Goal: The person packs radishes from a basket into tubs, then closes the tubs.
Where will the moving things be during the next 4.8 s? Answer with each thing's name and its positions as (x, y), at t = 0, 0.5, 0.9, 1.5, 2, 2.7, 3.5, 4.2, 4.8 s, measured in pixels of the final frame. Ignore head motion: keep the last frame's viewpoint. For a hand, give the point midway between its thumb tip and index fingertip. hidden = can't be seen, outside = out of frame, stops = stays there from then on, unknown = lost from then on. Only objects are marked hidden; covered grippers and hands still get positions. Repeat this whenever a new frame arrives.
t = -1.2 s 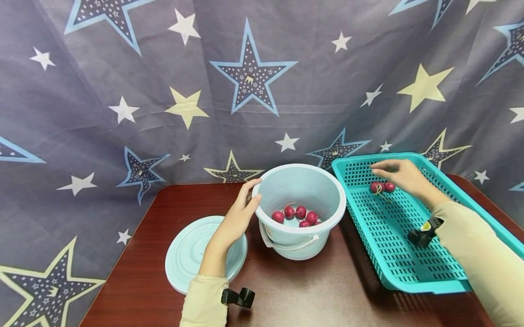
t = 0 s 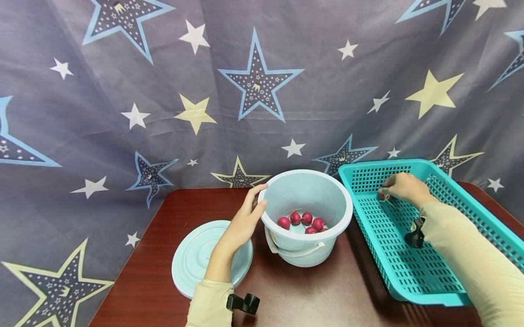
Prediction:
red radish: (382, 195) (383, 192) (381, 186) (373, 179) (373, 179) (368, 181) (317, 191) (311, 198) hidden
right hand: (374, 188) (373, 192) (370, 186) (362, 179) (361, 177) (356, 174) (309, 187) (301, 195) (301, 196)

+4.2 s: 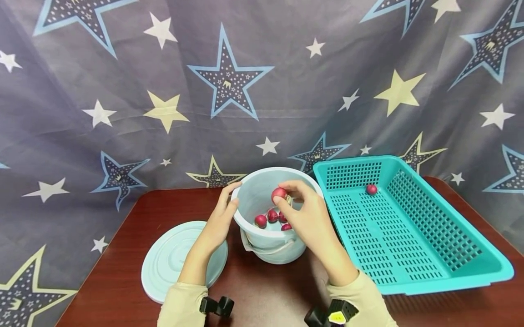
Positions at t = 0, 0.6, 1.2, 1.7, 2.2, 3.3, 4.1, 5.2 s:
right hand: (272, 193) (271, 193) (290, 176) (304, 162) (329, 152) (366, 175) (365, 188) (364, 187)

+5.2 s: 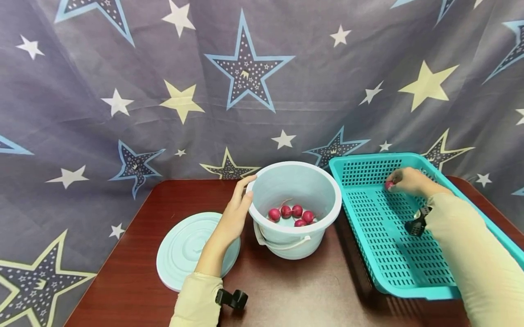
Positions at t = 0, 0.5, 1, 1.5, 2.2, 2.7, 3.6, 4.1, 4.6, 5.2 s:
red radish: (390, 184) (387, 174) (386, 171) (375, 173) (350, 176) (325, 178) hidden hidden hidden hidden
left hand: (250, 184) (249, 184) (249, 184) (250, 184) (250, 184) (250, 184) (250, 183) (239, 181) (209, 195) (183, 210)
right hand: (381, 185) (378, 174) (376, 171) (366, 175) (342, 176) (317, 179) (310, 181) (290, 193) (260, 201) (220, 229)

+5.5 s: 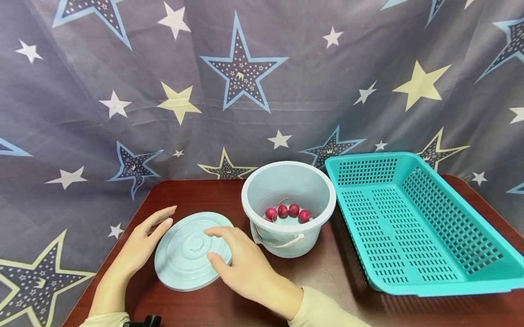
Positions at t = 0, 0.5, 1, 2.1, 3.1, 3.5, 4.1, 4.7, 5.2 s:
round pale blue tub lid: (196, 250) (196, 250) (196, 250) (202, 251) (200, 253) (198, 251) (179, 239) (177, 221) (207, 204)
left hand: (171, 212) (168, 222) (163, 233) (163, 242) (166, 248) (164, 245) (141, 228) (130, 214) (157, 196)
right hand: (204, 242) (214, 244) (222, 243) (227, 248) (226, 250) (227, 247) (214, 236) (219, 217) (252, 198)

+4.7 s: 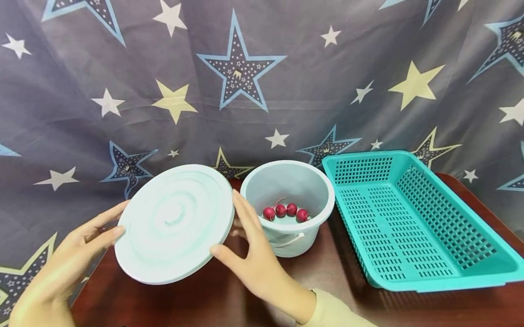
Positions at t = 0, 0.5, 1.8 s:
round pale blue tub lid: (174, 222) (206, 204) (284, 186)
left hand: (126, 216) (153, 197) (238, 182)
right hand: (218, 217) (251, 197) (325, 178)

